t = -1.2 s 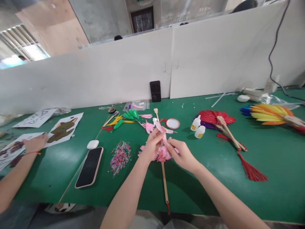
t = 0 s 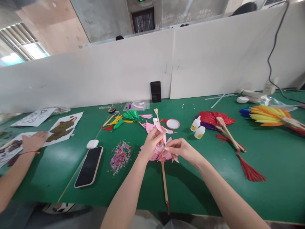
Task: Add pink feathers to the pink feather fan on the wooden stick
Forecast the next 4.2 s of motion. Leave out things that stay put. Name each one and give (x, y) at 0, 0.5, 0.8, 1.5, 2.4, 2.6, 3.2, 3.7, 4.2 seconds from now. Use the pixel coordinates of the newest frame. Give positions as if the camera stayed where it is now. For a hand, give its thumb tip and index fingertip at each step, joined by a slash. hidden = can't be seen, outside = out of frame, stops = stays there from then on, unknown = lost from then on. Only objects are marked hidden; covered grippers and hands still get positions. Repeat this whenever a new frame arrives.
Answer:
right hand: (165, 150)/(165, 153) (166, 146)/(168, 154) (166, 142)/(169, 156) (166, 148)/(165, 156) (167, 141)/(166, 154) (166, 145)/(167, 155) (166, 139)/(169, 155) (170, 136)/(165, 150) (169, 149)/(161, 151)

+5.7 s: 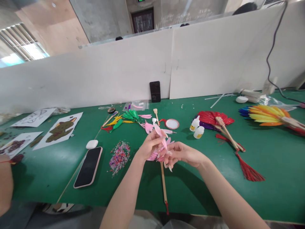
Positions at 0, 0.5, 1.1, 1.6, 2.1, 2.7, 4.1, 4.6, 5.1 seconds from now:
small bunch of pink feathers: (160, 134) (161, 133) (159, 133) (160, 132) (161, 132) (159, 133) (148, 128) hidden hidden
left hand: (165, 138)/(164, 136) (167, 140)/(165, 138) (164, 139)/(162, 137) (168, 137)/(166, 134) (168, 138)/(168, 135) (165, 138)/(165, 136) (155, 130)/(154, 129) unknown
right hand: (167, 153)/(162, 159) (167, 160)/(162, 161) (167, 150)/(162, 159) (164, 148)/(164, 155) (164, 149)/(166, 154) (161, 146)/(167, 155) (163, 138)/(164, 142) (116, 148)/(109, 149) (143, 171)/(134, 167)

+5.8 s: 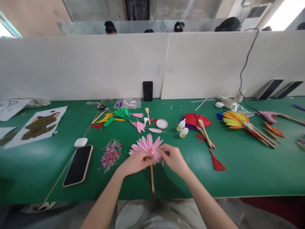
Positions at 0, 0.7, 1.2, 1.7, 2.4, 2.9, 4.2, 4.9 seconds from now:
small bunch of pink feathers: (155, 155) (155, 146) (151, 143) (150, 144) (155, 145) (155, 145) (157, 145) (158, 146)
left hand: (154, 160)/(151, 166) (133, 160)/(135, 156) (136, 155)/(139, 151) (141, 157)/(143, 149) (147, 162)/(146, 149) (150, 165)/(146, 150) (153, 166)/(152, 152) (152, 165)/(151, 151)
right hand: (159, 149)/(158, 153) (159, 140)/(158, 139) (153, 135)/(148, 132) (153, 137)/(149, 132) (160, 138)/(158, 136) (161, 139)/(159, 137) (162, 138)/(162, 135) (163, 141)/(161, 138)

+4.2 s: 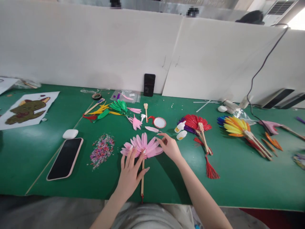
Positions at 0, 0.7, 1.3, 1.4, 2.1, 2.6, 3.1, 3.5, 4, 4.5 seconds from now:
left hand: (145, 167)/(145, 153) (144, 167)/(145, 153) (144, 166)/(145, 153) (143, 166)/(145, 153) (143, 166)/(145, 153) (143, 166)/(146, 153) (131, 162)/(132, 149) (132, 162)/(133, 149) (130, 161)/(130, 148) (127, 167)/(127, 163)
right hand: (158, 139)/(158, 136) (158, 143)/(157, 138) (158, 140)/(158, 138) (157, 139)/(157, 139) (155, 141)/(153, 138) (163, 136)/(160, 133) (139, 172)/(140, 153) (138, 171)/(139, 152) unknown

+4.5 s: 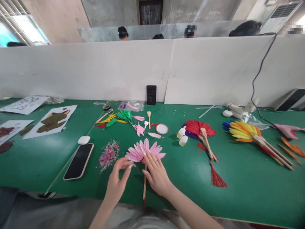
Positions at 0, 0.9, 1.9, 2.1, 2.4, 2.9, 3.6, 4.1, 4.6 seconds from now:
left hand: (129, 168)/(130, 165) (165, 205)/(172, 214) (145, 172)/(147, 171) (144, 169)/(145, 168) (141, 170)/(143, 172) (137, 181)/(138, 182) (143, 216)/(143, 214) outside outside
right hand: (146, 171)/(144, 155) (152, 176)/(144, 174) (157, 169)/(152, 170) (160, 170)/(151, 169) (164, 175)/(151, 172) (172, 198)/(149, 192) outside outside unknown

